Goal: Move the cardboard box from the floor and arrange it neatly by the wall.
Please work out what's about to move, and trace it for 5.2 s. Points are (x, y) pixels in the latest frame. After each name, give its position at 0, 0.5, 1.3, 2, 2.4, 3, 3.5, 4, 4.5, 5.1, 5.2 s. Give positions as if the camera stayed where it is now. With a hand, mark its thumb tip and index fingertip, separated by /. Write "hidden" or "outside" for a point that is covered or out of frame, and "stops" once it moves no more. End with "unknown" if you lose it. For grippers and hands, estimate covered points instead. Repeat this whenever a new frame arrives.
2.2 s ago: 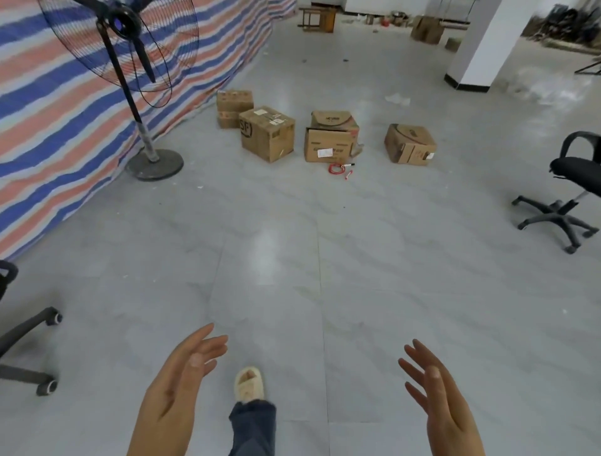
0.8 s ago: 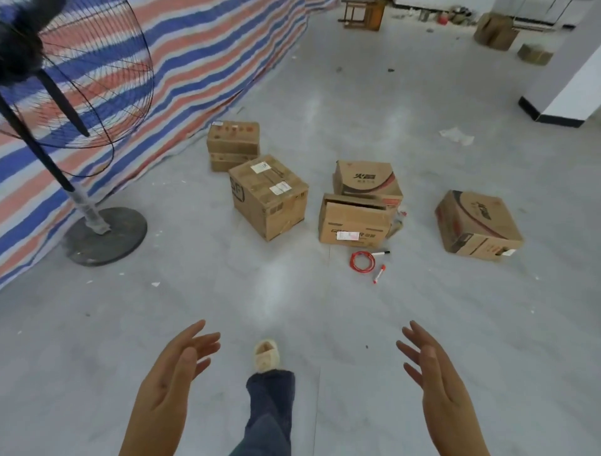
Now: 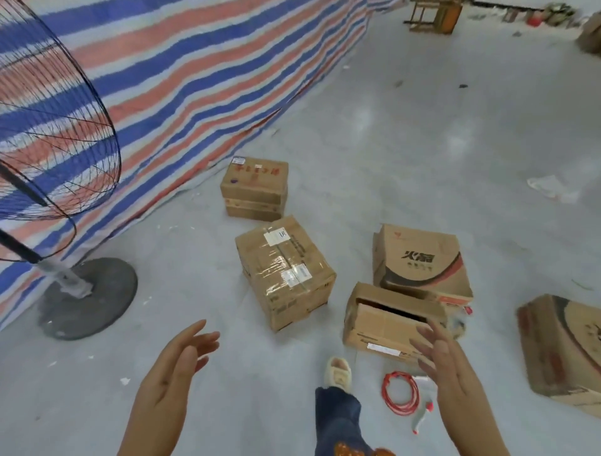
taped cardboard box with white shipping labels: (285, 271) (285, 271) (281, 266) (287, 251) (284, 210) (281, 174) (242, 230) (187, 452) hidden hidden hidden
left hand: (193, 342)/(211, 318) (282, 241)/(288, 235) (273, 291)/(270, 293) (255, 255)/(251, 250) (243, 206)/(239, 201) (236, 171)/(227, 159) (235, 271)/(222, 267) outside unknown
right hand: (433, 331)/(421, 307) (400, 201)/(392, 198) (326, 268)/(323, 270) (328, 237)/(323, 240) (336, 187)/(330, 189) (357, 158)/(350, 162) (323, 178)/(314, 183) (263, 299)/(254, 307) unknown

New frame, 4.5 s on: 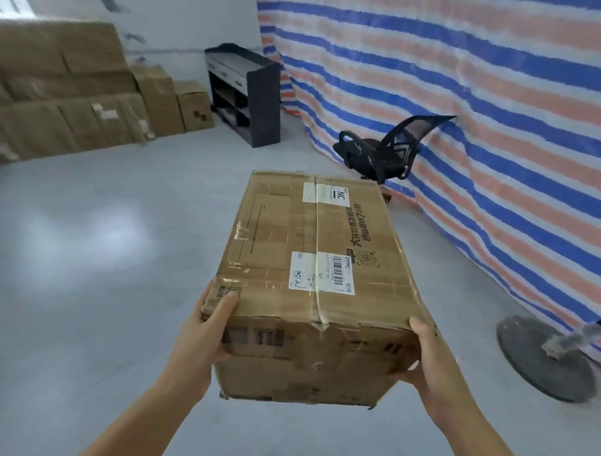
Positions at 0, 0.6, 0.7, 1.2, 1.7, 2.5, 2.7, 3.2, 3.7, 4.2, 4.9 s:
taped cardboard box with white shipping labels: (315, 287) (226, 196) (226, 177) (198, 128) (180, 91) (179, 64) (172, 57) (166, 44) (161, 33) (146, 25) (139, 38)
left hand: (228, 289)/(222, 280) (167, 205)/(164, 202) (173, 182)/(169, 180) (158, 130)/(158, 128) (147, 89)/(146, 86) (156, 62)/(156, 61) (150, 53)/(149, 54) (148, 43)/(147, 40) (144, 33)/(141, 31) (131, 23)/(129, 18) (128, 39)/(124, 44)
right hand: (408, 310)/(400, 302) (292, 196)/(286, 197) (286, 173)/(279, 172) (242, 124)/(239, 125) (217, 91)/(215, 94) (206, 61)/(203, 63) (198, 56)/(194, 56) (188, 44)/(185, 42) (178, 31)/(175, 27) (164, 26)/(160, 22) (156, 42)/(157, 40)

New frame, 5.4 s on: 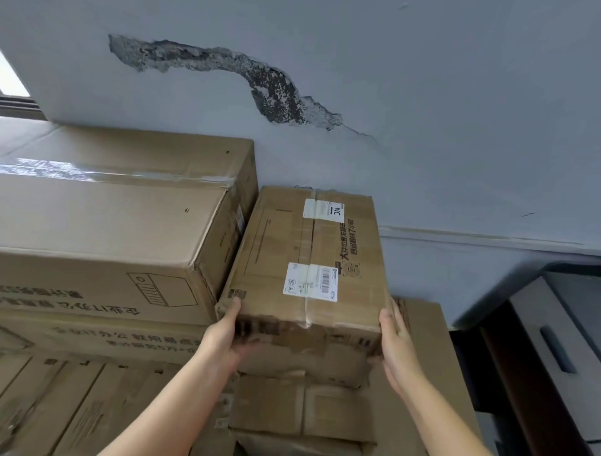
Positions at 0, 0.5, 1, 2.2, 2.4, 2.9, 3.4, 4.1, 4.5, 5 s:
taped cardboard box with white shipping labels: (308, 282) (309, 280) (307, 297) (266, 374) (266, 374) hidden hidden hidden hidden hidden
left hand: (243, 300)/(247, 312) (244, 295)/(246, 306) (239, 326)/(236, 335) outside outside unknown
right hand: (382, 305)/(386, 291) (382, 297)/(385, 280) (379, 328)/(386, 316) outside outside unknown

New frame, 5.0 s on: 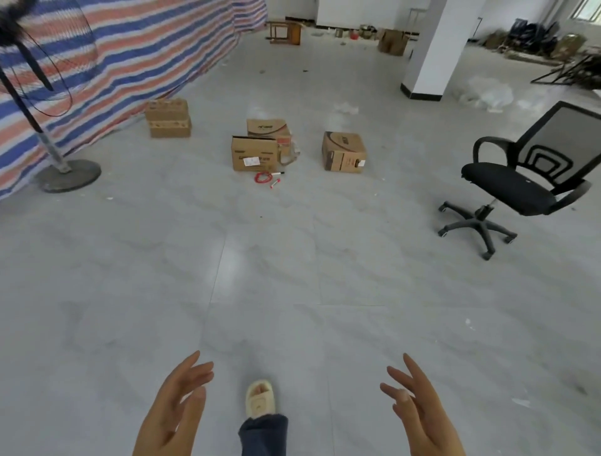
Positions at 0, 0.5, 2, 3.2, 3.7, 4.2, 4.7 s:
Micro-ATX cardboard box with red and black curved stripe: (344, 151) (344, 151) (344, 151) (344, 151) (342, 149) (344, 137) (339, 89)
left hand: (196, 390)/(208, 360) (255, 188)/(259, 176) (347, 77)/(346, 73) (341, 97)/(341, 94) (330, 146)/(327, 151) (330, 129)/(331, 129) (329, 78)/(332, 78)
right hand: (396, 394)/(396, 356) (370, 206)/(374, 198) (398, 83)/(398, 85) (378, 102)/(377, 104) (362, 150)/(360, 151) (366, 129)/(363, 131) (366, 79)/(363, 82)

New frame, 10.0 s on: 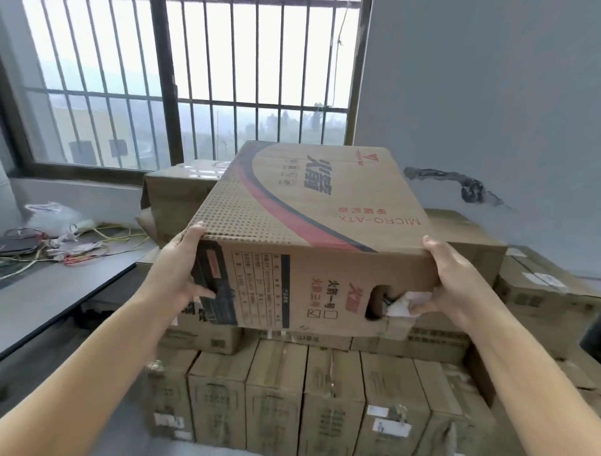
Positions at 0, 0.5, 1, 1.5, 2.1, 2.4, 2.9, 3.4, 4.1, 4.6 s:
Micro-ATX cardboard box with red and black curved stripe: (315, 240) (305, 191) (297, 194) (287, 188) (284, 189) (284, 189) (284, 189) hidden hidden hidden
left hand: (203, 222)/(210, 227) (241, 163)/(244, 168) (251, 159)/(247, 155) (244, 157)/(241, 154) (257, 184)/(259, 170) (256, 237)/(263, 226) (232, 278)/(241, 273) (268, 332)/(282, 329) outside unknown
right hand: (424, 238)/(410, 237) (361, 170)/(357, 174) (343, 168)/(346, 168) (326, 165)/(326, 165) (320, 192)/(325, 179) (312, 238)/(318, 229) (293, 310)/(309, 305) outside unknown

